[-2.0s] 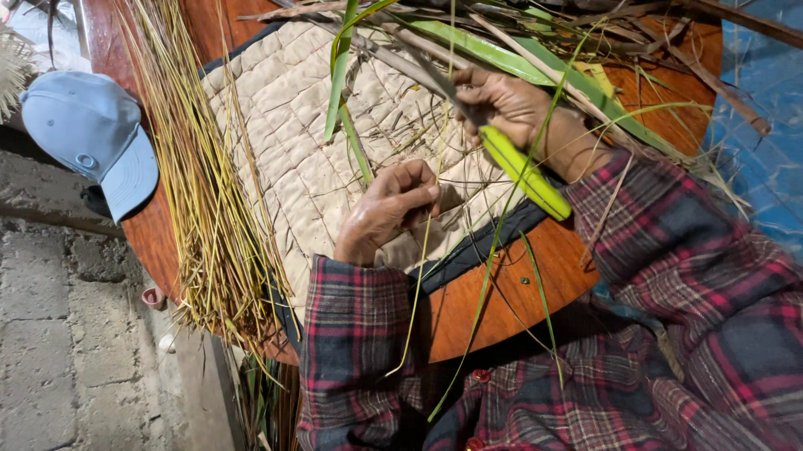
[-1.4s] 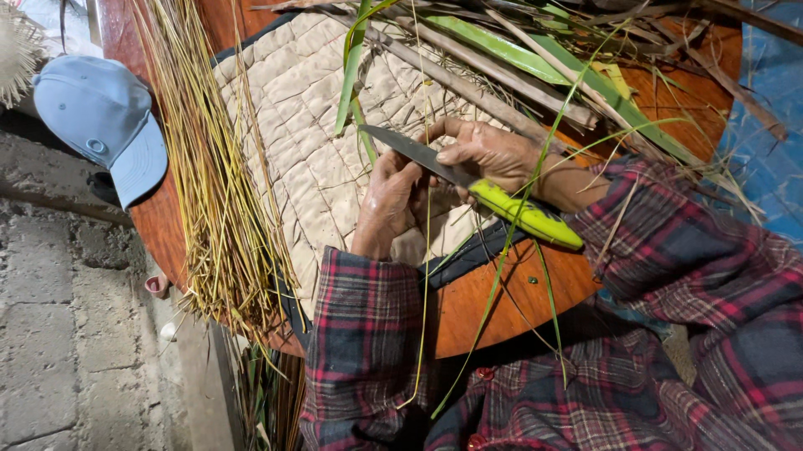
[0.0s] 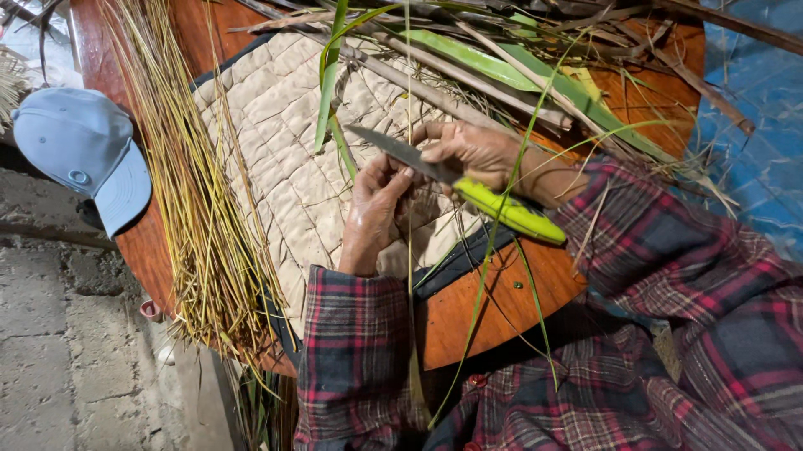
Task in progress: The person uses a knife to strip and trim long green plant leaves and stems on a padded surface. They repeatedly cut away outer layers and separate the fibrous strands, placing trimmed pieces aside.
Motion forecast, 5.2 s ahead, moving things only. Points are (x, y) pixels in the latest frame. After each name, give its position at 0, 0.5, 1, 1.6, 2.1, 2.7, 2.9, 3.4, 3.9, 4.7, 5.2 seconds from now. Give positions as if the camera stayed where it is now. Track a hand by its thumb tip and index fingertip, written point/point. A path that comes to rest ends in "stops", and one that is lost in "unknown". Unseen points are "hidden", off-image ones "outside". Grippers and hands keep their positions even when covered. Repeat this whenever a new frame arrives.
knife with lime-green handle: (459, 184) (474, 134) (457, 189) (464, 159) (465, 154) (457, 185) (459, 160) (443, 166) (450, 161) (444, 163) (450, 141)
thin yellow leaf midrib: (410, 188) (412, 200) (409, 197) (411, 204) (413, 220) (408, 225) (414, 218) (407, 220) (406, 178) (402, 172) (409, 159)
left hand: (419, 165)/(416, 165) (418, 168)/(420, 174) (411, 169)/(412, 170) (415, 168)/(419, 172) (416, 173)/(414, 182) (415, 164)/(418, 166) (416, 171)/(415, 173) (401, 169)/(402, 168) (407, 161)/(409, 164) (406, 156)/(408, 158) (410, 167)/(412, 169)
right hand: (422, 155)/(407, 142) (453, 94)/(440, 79) (421, 162)/(408, 147) (433, 133)/(425, 119) (440, 121)/(432, 115) (423, 156)/(412, 137) (430, 132)/(425, 120) (410, 136)/(403, 128) (426, 143)/(412, 135) (420, 150)/(396, 137) (427, 123)/(408, 105)

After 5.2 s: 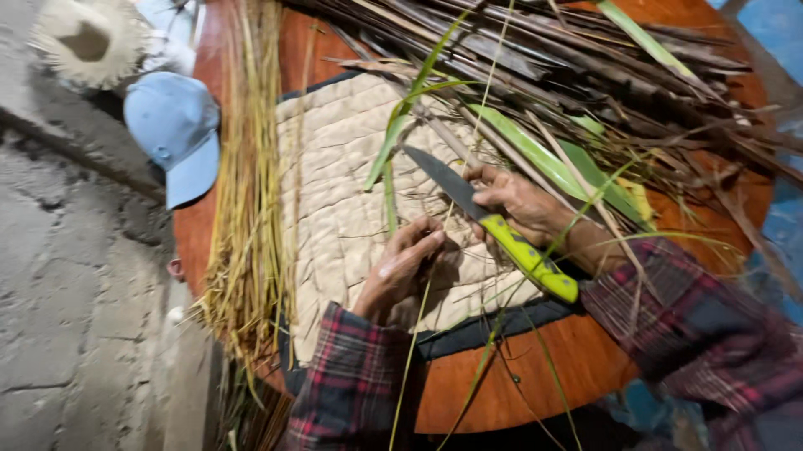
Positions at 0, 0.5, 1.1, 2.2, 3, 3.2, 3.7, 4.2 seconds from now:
knife with lime-green handle: (488, 220) (503, 183) (491, 204) (496, 215) (485, 238) (481, 246) (499, 212) (510, 189)
thin yellow leaf midrib: (445, 225) (449, 225) (447, 205) (456, 188) (453, 185) (451, 186) (462, 177) (467, 180)
right hand: (472, 199)/(459, 176) (493, 163)/(486, 142) (478, 179)/(465, 157) (475, 196)/(463, 180) (463, 221)/(447, 204) (457, 232)/(440, 218) (479, 194)/(466, 177) (490, 168)/(478, 155)

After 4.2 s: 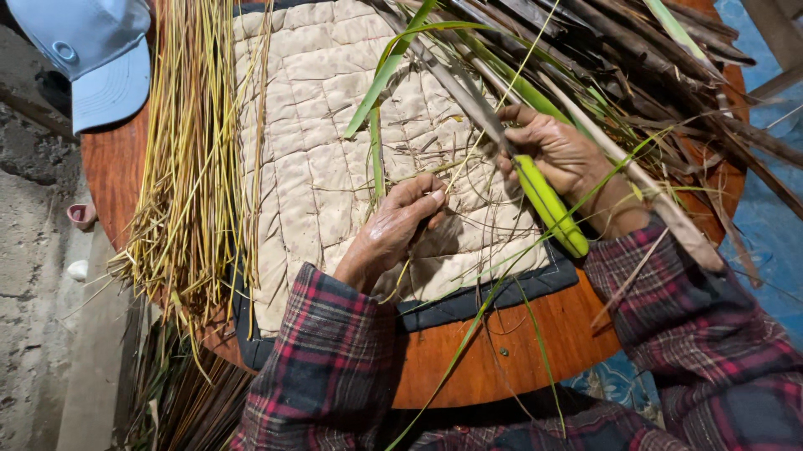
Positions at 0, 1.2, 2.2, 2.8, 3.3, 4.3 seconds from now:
knife with lime-green handle: (518, 158) (491, 211) (511, 169) (505, 189) (519, 157) (516, 177)
thin yellow leaf midrib: (477, 142) (462, 142) (479, 133) (478, 139) (490, 135) (491, 132)
left hand: (445, 194)/(450, 198) (443, 190)/(445, 194) (452, 206)/(447, 214) (454, 202)/(449, 212) (457, 207)/(450, 219) (454, 203)/(454, 222)
right hand: (501, 132)/(488, 115) (471, 189)/(451, 165) (498, 141)/(481, 121) (487, 166)/(473, 149) (506, 131)/(498, 115) (496, 150)/(485, 137)

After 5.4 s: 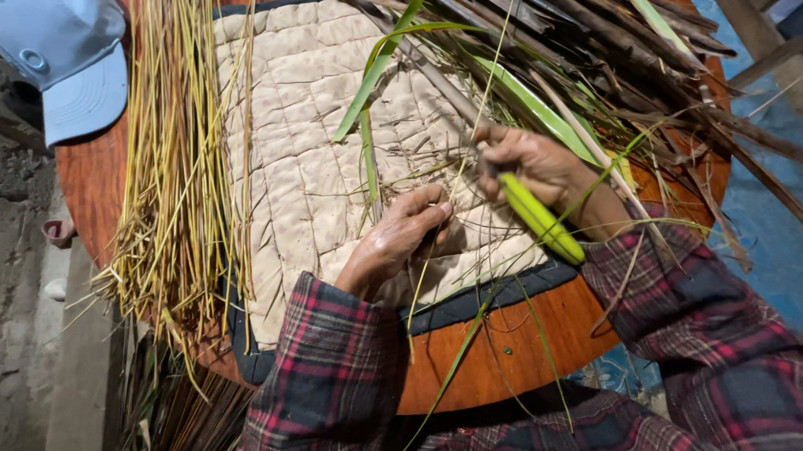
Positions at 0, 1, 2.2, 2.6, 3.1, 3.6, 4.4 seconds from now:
knife with lime-green handle: (504, 178) (514, 158) (497, 212) (526, 131) (511, 166) (495, 193) (493, 187)
thin yellow leaf midrib: (464, 163) (459, 196) (448, 202) (464, 190) hidden hidden hidden
left hand: (454, 207)/(451, 219) (460, 210)/(458, 219) (457, 192)/(459, 197) (461, 207)/(446, 220) (366, 160)/(367, 164) (221, 161)/(223, 160) (399, 177)/(387, 165)
right hand: (485, 155)/(469, 138) (498, 135)/(483, 118) (475, 193)/(450, 176) (519, 105)/(517, 91) (502, 134)/(487, 125) (480, 169)/(470, 155) (480, 169)/(468, 149)

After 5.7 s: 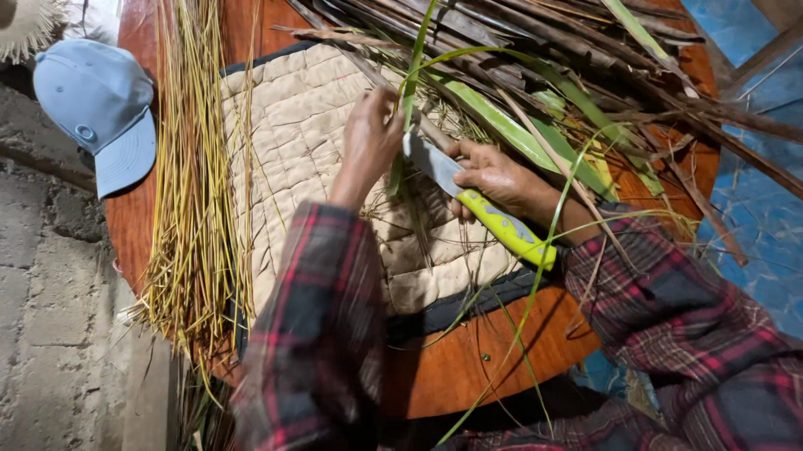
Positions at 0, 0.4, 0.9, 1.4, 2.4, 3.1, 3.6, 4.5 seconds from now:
knife with lime-green handle: (465, 195) (466, 197) (466, 184) (465, 191) (466, 192) (463, 188) (484, 104) (458, 189)
long green leaf strip: (420, 69) (440, 62) (350, 44) (370, 21) (340, 36) (284, 88) (291, 103) (290, 104)
narrow curled green leaf strip: (400, 157) (364, 136) (323, 112) (326, 80) (301, 98) (268, 117) (260, 116) (262, 108)
left hand: (404, 115)/(400, 101) (417, 87)/(419, 68) (265, 142)/(267, 123) (396, 81)/outside (410, 26)/(412, 17) (375, 147)/(367, 150) (432, 205)/(428, 180) (382, 119)/(382, 111)
right hand: (451, 178)/(439, 157) (454, 178)/(442, 158) (458, 166)/(452, 150) (456, 173)/(447, 158) (456, 172)/(449, 158) (451, 170)/(445, 145) (472, 79)/(464, 72) (441, 173)/(437, 154)

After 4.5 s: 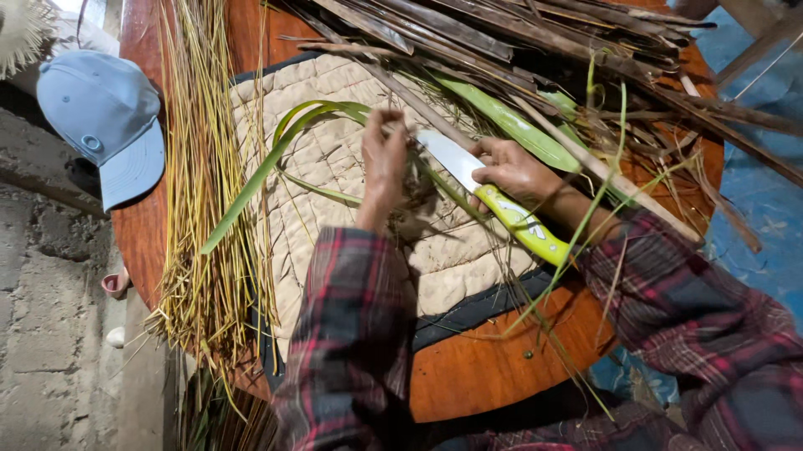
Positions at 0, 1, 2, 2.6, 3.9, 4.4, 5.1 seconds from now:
knife with lime-green handle: (484, 190) (485, 186) (465, 215) (498, 226) (471, 263) (466, 267) (460, 276)
long green leaf strip: (314, 110) (366, 155) (348, 165) (371, 164) stops
narrow curled green leaf strip: (295, 113) (295, 142) stops
long brown dried palm leaf: hidden (351, 82) (329, 124) (340, 137) (417, 126) stops
left hand: (407, 123)/(406, 116) (413, 160)/(411, 154) (418, 214)/(399, 203) (381, 220)/(369, 198) (373, 204)/(374, 202) (373, 204)/(373, 209) (368, 203)/(377, 210)
right hand: (468, 175)/(462, 157) (474, 168)/(464, 148) (446, 203)/(423, 171) (485, 216)/(476, 171) (451, 243)/(423, 199) (441, 246)/(414, 198) (436, 249)/(412, 201)

